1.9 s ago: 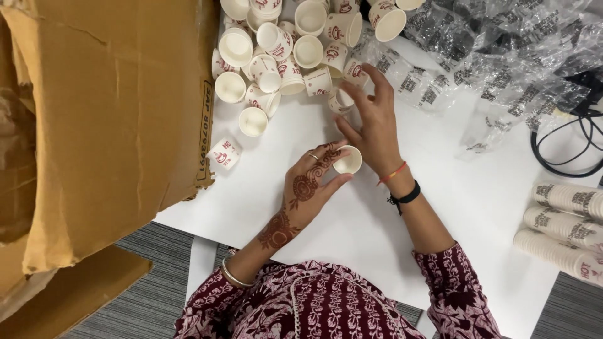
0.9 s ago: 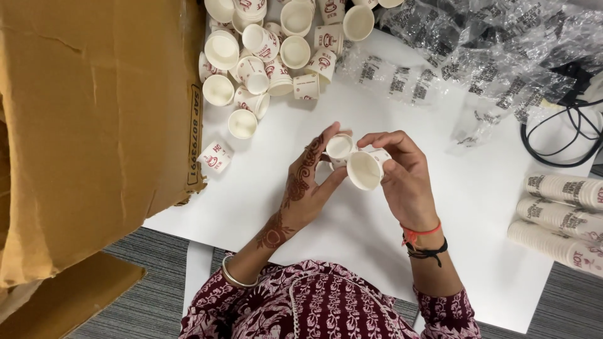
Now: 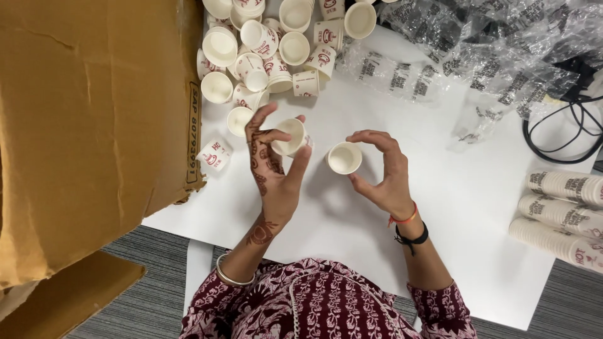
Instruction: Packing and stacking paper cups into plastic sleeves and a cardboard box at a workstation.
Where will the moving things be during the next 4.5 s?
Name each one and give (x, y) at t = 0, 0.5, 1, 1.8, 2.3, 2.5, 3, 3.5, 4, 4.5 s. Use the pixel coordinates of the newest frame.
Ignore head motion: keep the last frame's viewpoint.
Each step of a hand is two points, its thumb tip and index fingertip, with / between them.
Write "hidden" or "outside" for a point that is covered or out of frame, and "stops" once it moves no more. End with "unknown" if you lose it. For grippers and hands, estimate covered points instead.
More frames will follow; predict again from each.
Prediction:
tall stack of paper cups: (342, 159) (342, 159) (348, 139) (341, 124) stops
white paper cup: (291, 137) (345, 162) hidden hidden hidden hidden hidden hidden hidden hidden
white paper cup: (215, 154) (215, 154) hidden hidden hidden hidden (270, 137) (275, 148) (270, 163) (279, 160)
white paper cup: (240, 121) (240, 121) (240, 121) (293, 124) (295, 114) stops
short stack of paper cups: (296, 12) (296, 12) (296, 12) (295, 13) (347, 40) (376, 57) (353, 115) hidden hidden hidden
white paper cup: (294, 48) (294, 48) (294, 48) (298, 48) (356, 67) (336, 93) stops
short stack of paper cups: hidden hidden hidden hidden outside outside outside outside outside (358, 10)
left hand: (307, 146)/(287, 138) (351, 180)/(342, 139) (261, 140)/(244, 116) (302, 144)/(289, 118) (300, 132)/(290, 107) (314, 129)/(304, 99) (347, 151)/(329, 103) (297, 161)/(277, 123) (278, 171)/(277, 145) (280, 175)/(290, 144)
right hand: (349, 174)/(363, 136) (344, 185)/(393, 116) (336, 160)/(344, 121) (320, 55)/(304, 47) (364, 60)/(377, 45) (381, 68)/(402, 49) (363, 131)/(363, 121) (393, 93)/(391, 79) (356, 37)/(349, 9) (378, 38)/(377, 19)

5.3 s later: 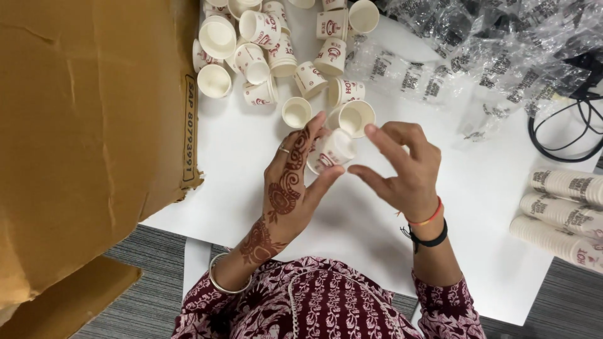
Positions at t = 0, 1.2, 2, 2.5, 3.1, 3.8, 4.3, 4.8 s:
tall stack of paper cups: (353, 119) (353, 119) (353, 119) (353, 119) (353, 119) (350, 135) (355, 136) (368, 151)
white paper cup: (331, 152) (363, 122) hidden hidden hidden hidden hidden hidden
white paper cup: (296, 113) (296, 113) (297, 115) (297, 128) (281, 103) (355, 129) hidden hidden
short stack of paper cups: (282, 57) (282, 57) (282, 57) (264, 42) (362, 112) hidden hidden hidden
clear printed plastic sleeve: (407, 75) (407, 75) (407, 75) (407, 75) (407, 75) (407, 75) (393, 75) (391, 77)
left hand: (342, 168)/(318, 114) (336, 163)/(331, 128) (296, 138)/(309, 112) (301, 143)/(304, 117) (299, 124)/(295, 99) (349, 143)/(347, 122) (364, 151)/(354, 118) (351, 133)/(340, 121)
right hand: (348, 162)/(364, 129) (356, 138)/(368, 132) (319, 61)/(313, 30) (307, 59)/(276, 34) (389, 123)/(385, 113) (407, 130)/(413, 117) (373, 115)/(374, 91) (377, 92)/(385, 69)

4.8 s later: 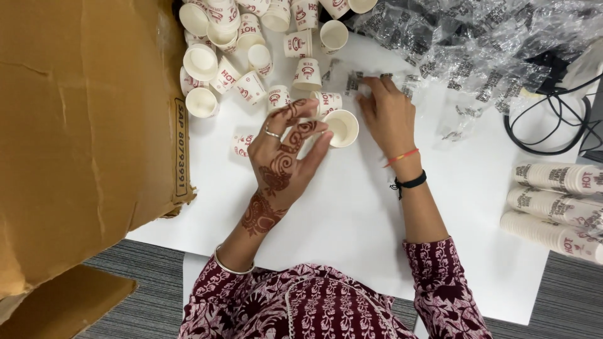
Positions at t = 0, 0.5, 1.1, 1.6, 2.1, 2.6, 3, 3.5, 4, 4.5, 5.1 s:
tall stack of paper cups: (338, 128) (338, 128) (338, 128) (338, 128) (338, 128) (338, 128) (338, 128) (362, 123) (321, 53) (322, 20) (365, 13)
clear printed plastic sleeve: (369, 82) (438, 63) (426, 69) (369, 69) (359, 95) (355, 115) (294, 78) (270, 81) (222, 99) (228, 83) (250, 77)
left hand: (335, 133)/(324, 122) (354, 89)/(331, 42) (363, 141)/(407, 72) (346, 71)/(337, 40) (356, 97)/(347, 34) (326, 112)/(349, 82) (294, 78)/(305, 51) (304, 89)/(302, 51) (304, 95)/(292, 52) (306, 81)/(303, 43) (323, 83)/(311, 41)
right hand: (360, 98)/(366, 76) (459, 50)/(457, 71) (454, 59)/(445, 69) (361, 95)/(383, 89) (335, 127)/(346, 85) (375, 84)/(378, 81) (342, 153)/(391, 112) (349, 136)/(421, 130) (335, 91)/(511, 65) (331, 80)/(508, 32) (353, 74)/(497, 25)

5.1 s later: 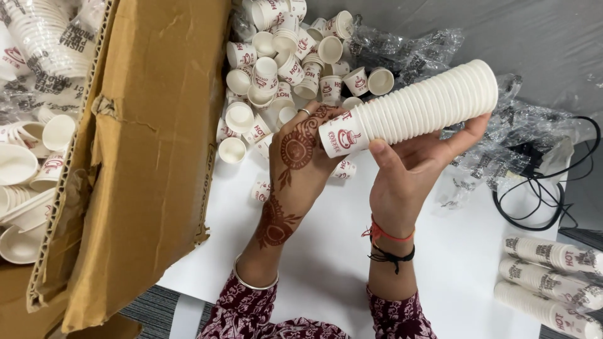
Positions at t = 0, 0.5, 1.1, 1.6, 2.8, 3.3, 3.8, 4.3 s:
tall stack of paper cups: (410, 108) (394, 105) (350, 122) (346, 150) (347, 183) (363, 172) (359, 178) (352, 184)
clear printed plastic sleeve: (325, 141) (331, 131) (332, 137) (346, 147) (345, 183) (361, 172) (358, 178) (351, 184)
left hand: (351, 142)/(344, 110) (354, 143)/(346, 98) (355, 151)/(350, 90) (360, 170)/(368, 124) (369, 145)/(364, 113) (388, 196)/(381, 134) (378, 199)/(384, 150) (385, 196)/(371, 151)
right hand: (377, 138)/(486, 115) (355, 133)/(458, 115) (357, 132)/(356, 127) (354, 143)/(352, 150) (386, 132)/(394, 138) (408, 133)/(419, 138) (396, 152)/(395, 157) (371, 172)/(392, 151)

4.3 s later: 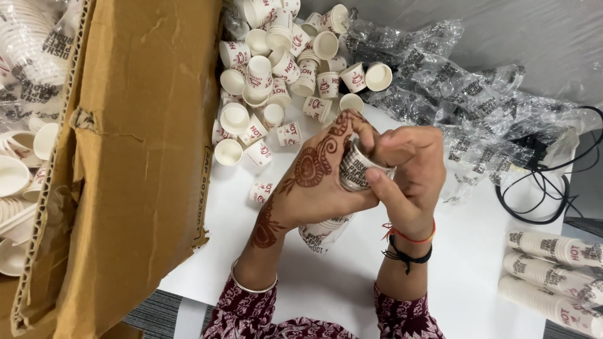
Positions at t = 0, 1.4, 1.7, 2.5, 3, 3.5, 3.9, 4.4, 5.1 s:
tall stack of paper cups: (351, 181) (363, 154) (370, 158) (390, 170) (448, 245) (548, 320) (575, 322) (592, 330) (517, 247)
clear printed plastic sleeve: (351, 181) (358, 156) (364, 160) (377, 170) (410, 250) (529, 321) (563, 323) (583, 331) (549, 310)
left hand: (385, 192)/(370, 147) (371, 162)/(381, 94) (363, 161)/(380, 97) (308, 110)/(329, 113) (293, 117)/(294, 109) (273, 106)/(287, 97) (247, 131)/(238, 140) (243, 119)/(240, 127) (271, 139)/(264, 122)
right hand: (371, 168)/(392, 146) (349, 161)/(372, 130) (356, 159)/(366, 127) (340, 183)/(374, 140) (382, 256)/(409, 235) (495, 311)/(509, 313) (511, 308)/(547, 318) (525, 312)/outside (336, 196)/(384, 158)

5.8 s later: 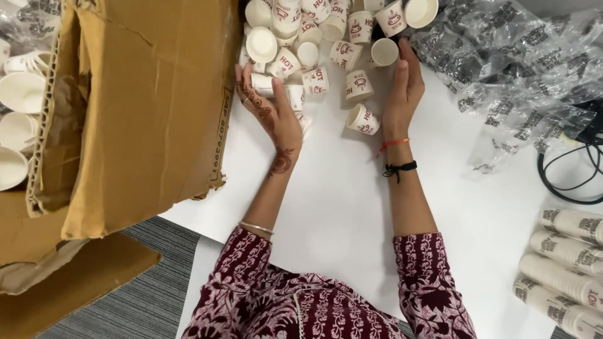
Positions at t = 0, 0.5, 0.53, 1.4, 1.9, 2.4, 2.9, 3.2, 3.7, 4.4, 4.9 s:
short stack of paper cups: hidden hidden hidden hidden (365, 7) (365, 6) (325, 55) (320, 60) (320, 65) (325, 63) (323, 72)
short stack of paper cups: hidden hidden hidden outside outside outside outside outside outside (355, 26) (331, 49)
left hand: (276, 81)/(250, 64) (292, 63)/(277, 52) (292, 62)/(280, 52) (309, 63)/(274, 52) (313, 62)/(294, 45) (337, 62)/(324, 45) (343, 66)/(308, 42) (334, 67)/(299, 44) (335, 67)/(303, 41) (352, 66)/(317, 34) (351, 66)/(316, 33)
right hand: (401, 62)/(404, 39) (414, 84)/(409, 70) (411, 83)/(406, 70) (370, 31)/(354, 5) (353, 42)/(336, 21) (383, 23)/outside (367, 16)/(356, 2) (356, 18)/outside (383, 2)/outside (372, 34)/(373, 18) (353, 63)/(346, 50)

